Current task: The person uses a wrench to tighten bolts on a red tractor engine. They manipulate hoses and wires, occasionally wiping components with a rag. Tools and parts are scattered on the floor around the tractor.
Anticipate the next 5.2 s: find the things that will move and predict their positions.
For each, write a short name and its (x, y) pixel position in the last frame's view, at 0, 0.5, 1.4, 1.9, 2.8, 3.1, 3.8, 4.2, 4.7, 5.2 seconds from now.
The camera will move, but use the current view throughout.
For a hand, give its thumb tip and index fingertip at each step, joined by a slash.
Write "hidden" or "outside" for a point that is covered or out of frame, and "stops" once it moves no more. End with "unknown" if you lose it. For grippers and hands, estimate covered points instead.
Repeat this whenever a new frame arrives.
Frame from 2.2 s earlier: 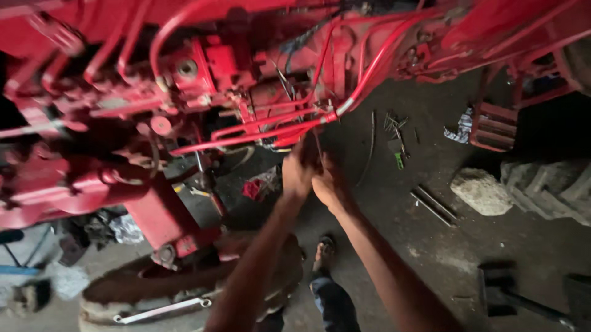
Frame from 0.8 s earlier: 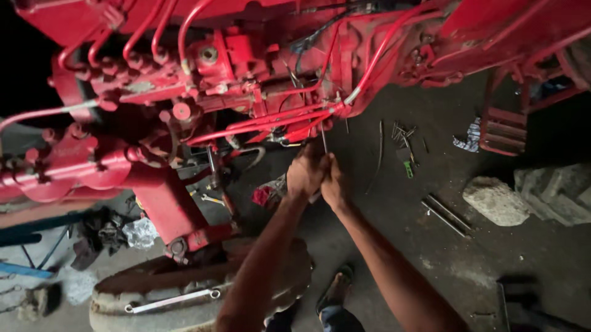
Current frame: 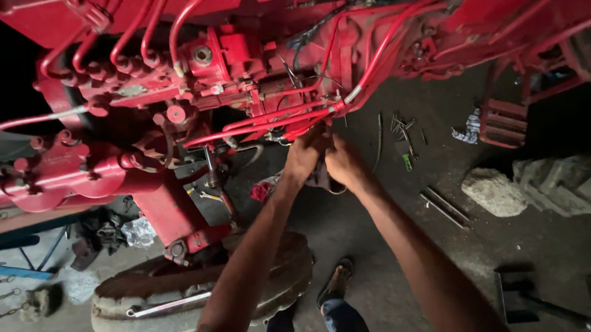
silver ring wrench with orange label: (329, 138) (328, 138) (326, 137) (295, 197) (228, 325) (212, 331) (218, 328) stops
dark brown rag: (319, 176) (316, 179) (323, 181) (285, 246) outside outside outside outside (204, 325) (269, 184)
left hand: (324, 136)/(324, 126) (329, 141)/(331, 136) (328, 140)/(330, 140) (332, 148)/(331, 142) outside outside outside/(212, 331) outside/(199, 313) (187, 303)/(199, 289) (215, 141)/(202, 119)
right hand: (330, 146)/(327, 138) (319, 148)/(320, 142) (324, 151)/(323, 145) (321, 155)/(325, 149) outside outside (222, 328)/(215, 319) (211, 329)/(219, 289) (218, 233)/(214, 228) (261, 159)/(252, 149)

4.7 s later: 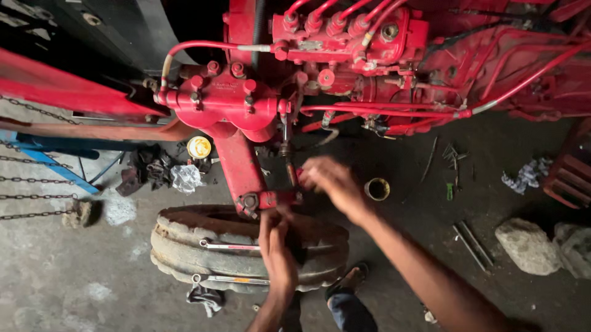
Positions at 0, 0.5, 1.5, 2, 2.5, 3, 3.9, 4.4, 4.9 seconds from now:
dark brown rag: (294, 244) (373, 137) (385, 88) (380, 88) (368, 113) (352, 125) (350, 123) (349, 117) (348, 115)
long red metal pipe: (380, 112) (380, 112) (407, 70) (403, 71) (398, 79) stops
left hand: (284, 220)/(291, 213) (314, 90)/(309, 67) (320, 72)/(322, 67) (313, 72)/(311, 69) (306, 77)/(313, 72) (306, 76)/(316, 72) (310, 78)/(314, 78) (304, 78)/(312, 77) (302, 78)/(311, 74)
right hand: (316, 170)/(307, 166) (372, 115)/(363, 105) (395, 50)/(380, 47) (390, 55)/(375, 50) (371, 87)/(362, 85) (355, 104)/(351, 103) (352, 103)/(349, 101) (352, 98)/(348, 98) (352, 97)/(348, 95)

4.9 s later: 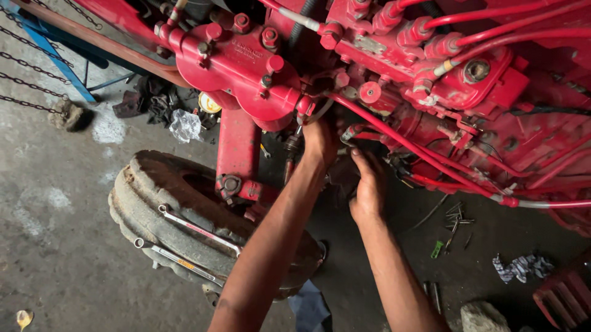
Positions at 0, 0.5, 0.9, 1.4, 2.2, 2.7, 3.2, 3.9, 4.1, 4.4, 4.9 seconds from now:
dark brown rag: (344, 174) (346, 173) (347, 171) (334, 180) (332, 181) (204, 263) (179, 270) stops
brass banjo bolt: hidden hidden hidden hidden hidden (179, 201) (173, 247) (251, 223) (285, 208) (324, 146) (324, 120)
left hand: (317, 103)/(328, 102) (329, 108)/(333, 105) (343, 109)/(346, 102) (333, 138)/(327, 127) (329, 145)/(332, 134) (179, 208)/(182, 195) (171, 254)/(176, 237) (240, 219)/(248, 210) (248, 200)/(261, 196) (296, 149)/(299, 138) (314, 131)/(317, 126)
right hand: (357, 152)/(354, 148) (360, 152)/(358, 149) (361, 143)/(361, 134) (345, 148)/(342, 137) (341, 149)/(339, 143) (199, 264)/(200, 259) (184, 260)/(179, 238) (257, 235)/(257, 216) (288, 218)/(293, 203) (325, 158)/(329, 149) (322, 129)/(329, 124)

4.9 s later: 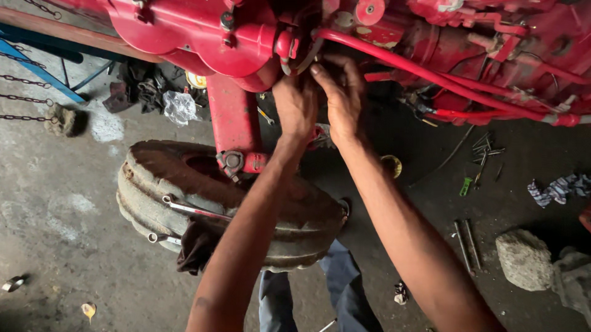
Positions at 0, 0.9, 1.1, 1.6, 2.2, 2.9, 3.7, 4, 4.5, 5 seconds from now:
long red metal pipe: (432, 77) (432, 77) (436, 72) (431, 71) (423, 67) (442, 81) stops
left hand: (308, 74)/(310, 68) (304, 75)/(308, 66) (301, 75)/(306, 68) (267, 55)/(283, 44) (290, 60)/(298, 50) (309, 68)/(317, 63) (320, 67)/(324, 63) (321, 71)/(323, 65) (314, 81)/(310, 66) (311, 87)/(319, 59)
right hand: (317, 69)/(324, 62) (311, 66)/(325, 40) (310, 64)/(321, 43) (304, 69)/(316, 51) (301, 71)/(312, 51) (321, 61)/(327, 47) (338, 64)/(341, 44) (333, 66)/(336, 52) (327, 53)/(312, 46) (323, 56)/(304, 37)

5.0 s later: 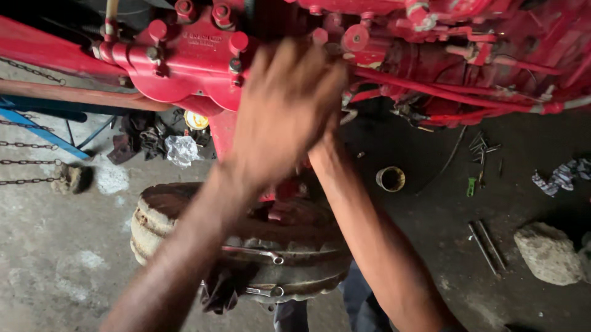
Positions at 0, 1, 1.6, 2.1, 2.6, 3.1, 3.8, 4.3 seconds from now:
long red metal pipe: (443, 93) (443, 93) (443, 93) (443, 93) (443, 93) (443, 93) (441, 86) (438, 75)
left hand: (322, 111)/(328, 84) (340, 65)/(347, 54) (337, 71)/(336, 60) (338, 70)/(332, 59) (353, 82)/(353, 41) (291, 130)/(292, 117) (324, 80)/(337, 77) (325, 75)/(328, 73)
right hand: (324, 81)/(305, 66) (327, 78)/(317, 69) (328, 74)/(307, 64) (322, 72)/(304, 62) (326, 68)/(303, 59) (327, 75)/(320, 84) (427, 81)/(411, 63) (417, 67)/(391, 53)

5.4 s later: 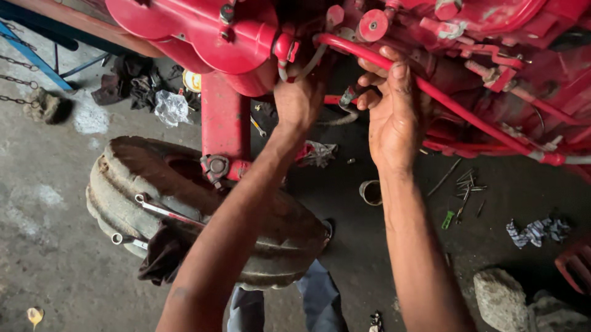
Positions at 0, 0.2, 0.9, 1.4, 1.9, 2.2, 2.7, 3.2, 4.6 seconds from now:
dark brown rag: (163, 254) (163, 254) (163, 254) (163, 254) (163, 254) (175, 239) (215, 233) (460, 298) (565, 256)
long red metal pipe: (432, 91) (432, 91) (433, 93) (430, 94) (402, 116) (402, 116) (402, 116) (402, 116) hidden
left hand: (321, 71)/(315, 72) (312, 86)/(310, 84) (319, 73)/(324, 50) (317, 78)/(319, 58) (317, 160)/(297, 136) (161, 267)/(144, 251) (204, 211)/(208, 193) outside/(536, 328) outside
right hand: (403, 70)/(388, 53) (401, 71)/(386, 53) (399, 73)/(383, 56) (396, 74)/(381, 54) (335, 140)/(335, 122) (217, 260)/(216, 253) (218, 257)/(213, 242) (545, 303)/(527, 262) outside

